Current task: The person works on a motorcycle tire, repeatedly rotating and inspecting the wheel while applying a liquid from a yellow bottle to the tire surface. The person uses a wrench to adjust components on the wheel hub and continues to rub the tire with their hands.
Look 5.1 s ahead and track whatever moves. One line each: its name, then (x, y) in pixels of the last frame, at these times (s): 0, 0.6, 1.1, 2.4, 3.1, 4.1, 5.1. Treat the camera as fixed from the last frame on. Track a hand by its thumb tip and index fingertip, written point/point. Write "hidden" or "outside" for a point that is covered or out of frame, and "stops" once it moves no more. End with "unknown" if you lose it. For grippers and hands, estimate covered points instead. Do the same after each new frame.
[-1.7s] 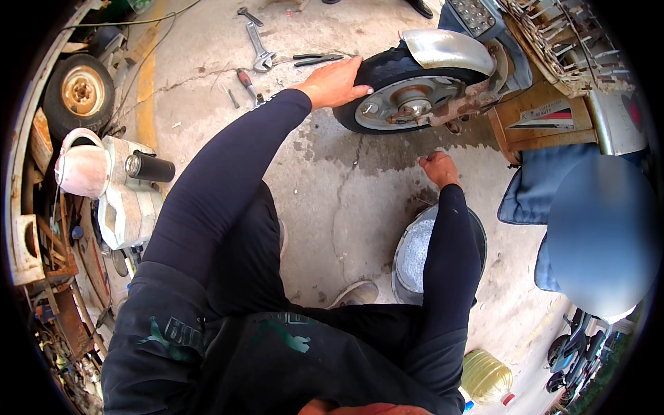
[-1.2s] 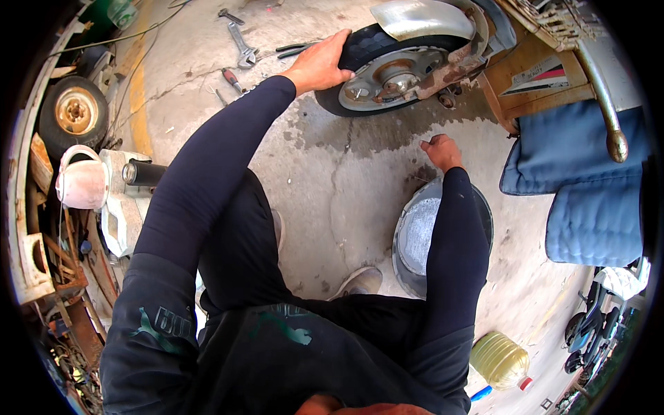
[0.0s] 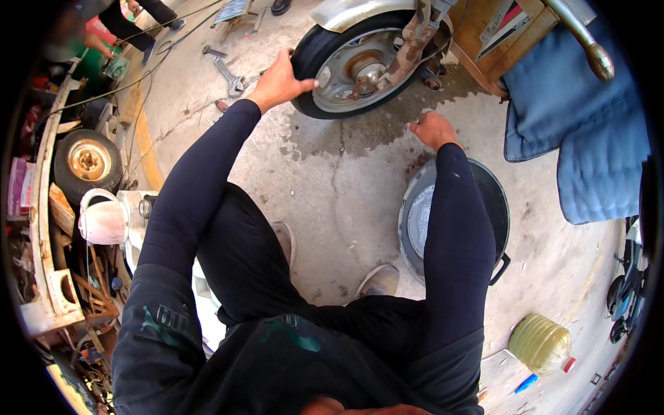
left hand: (315, 82)/(291, 52) (312, 87)/(290, 58) (314, 84)/(296, 46) (325, 67)/(301, 31) (324, 73)/(304, 39) (333, 78)/(317, 51) (342, 112)/(333, 83)
right hand: (411, 126)/(422, 123) (409, 124)/(420, 125) (408, 126)/(419, 124) (411, 126)/(422, 134) (374, 95)/(382, 102) (398, 41)/(387, 48) (344, 69)/(362, 67)

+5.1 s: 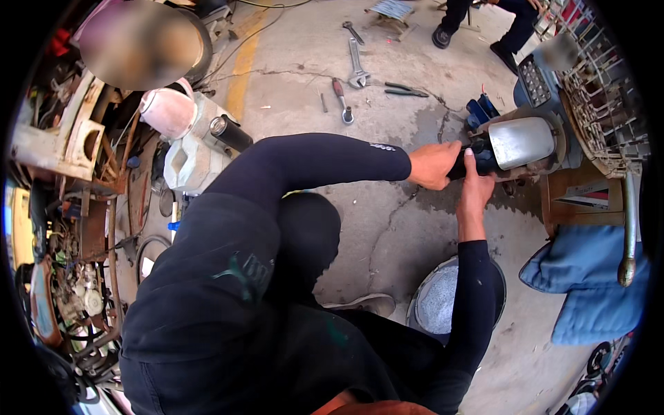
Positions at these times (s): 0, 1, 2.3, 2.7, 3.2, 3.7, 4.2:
scooter front wheel with black tire: (488, 158) (475, 162) (472, 156) stops
small metal valve tool: (365, 113) (365, 113) (442, 164) (445, 173) stops
left hand: (446, 179)/(454, 152) (370, 98)/(367, 96) (444, 151)/(444, 155) (447, 160)/(447, 164) stops
right hand: (470, 150)/(479, 154) (456, 198)/(477, 200) (463, 176)/(478, 178) (463, 171)/(475, 171) stops

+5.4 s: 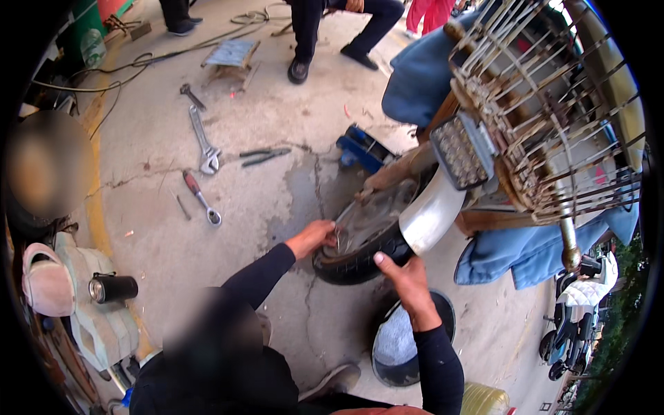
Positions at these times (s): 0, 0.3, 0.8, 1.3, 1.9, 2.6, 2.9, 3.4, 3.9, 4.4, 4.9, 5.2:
scooter front wheel with black tire: (365, 237) (363, 236) (369, 242) (380, 247) (364, 243) (368, 235) stops
left hand: (334, 224)/(341, 231) (336, 228)/(334, 232) (320, 222)/(328, 220) (324, 223)/(331, 222) (335, 223)/(336, 226) (337, 220)/(341, 223) (341, 221)/(343, 222) (337, 220)/(338, 224) (340, 219)/(344, 221) (335, 220)/(339, 225) (340, 219)/(340, 226) (335, 218)/(343, 226)
right hand: (379, 255)/(383, 243) (384, 249)/(389, 238) (374, 245)/(377, 230) (381, 242)/(386, 219) (394, 239)/(401, 229) (405, 238)/(409, 226) (401, 238)/(407, 228) stops

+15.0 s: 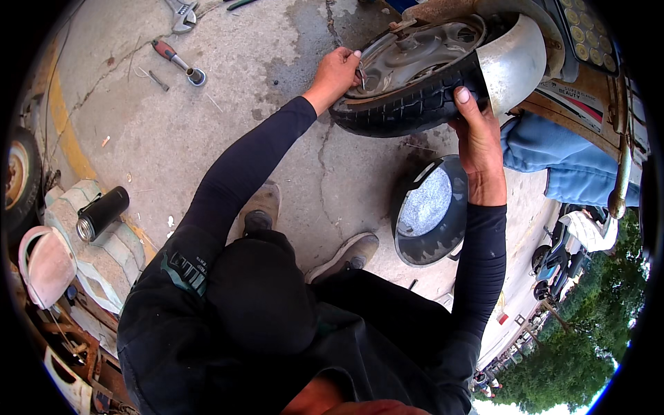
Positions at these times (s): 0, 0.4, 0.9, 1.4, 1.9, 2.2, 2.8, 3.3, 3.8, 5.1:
scooter front wheel with black tire: (417, 73) (417, 72) (417, 73) (414, 71) (426, 87) (421, 81) (441, 74) (443, 79) (441, 80) (417, 91)
left hand: (359, 52)/(359, 62) (360, 53)/(360, 62) (361, 53)/(360, 62) (360, 52)/(358, 62) (358, 54)/(355, 63) (362, 50)/(365, 61) (364, 41)/(366, 53) (370, 35)/(373, 47) (373, 34)/(375, 45) (359, 58)/(365, 60)
right hand: (458, 89)/(459, 77) (458, 89)/(459, 75) (458, 89)/(457, 77) (455, 85)/(455, 75) (451, 84)/(439, 80) (429, 84)/(430, 82) (407, 86)/(412, 85) (420, 78)/(420, 80) (416, 77)/(421, 81) (446, 100)/(436, 99)

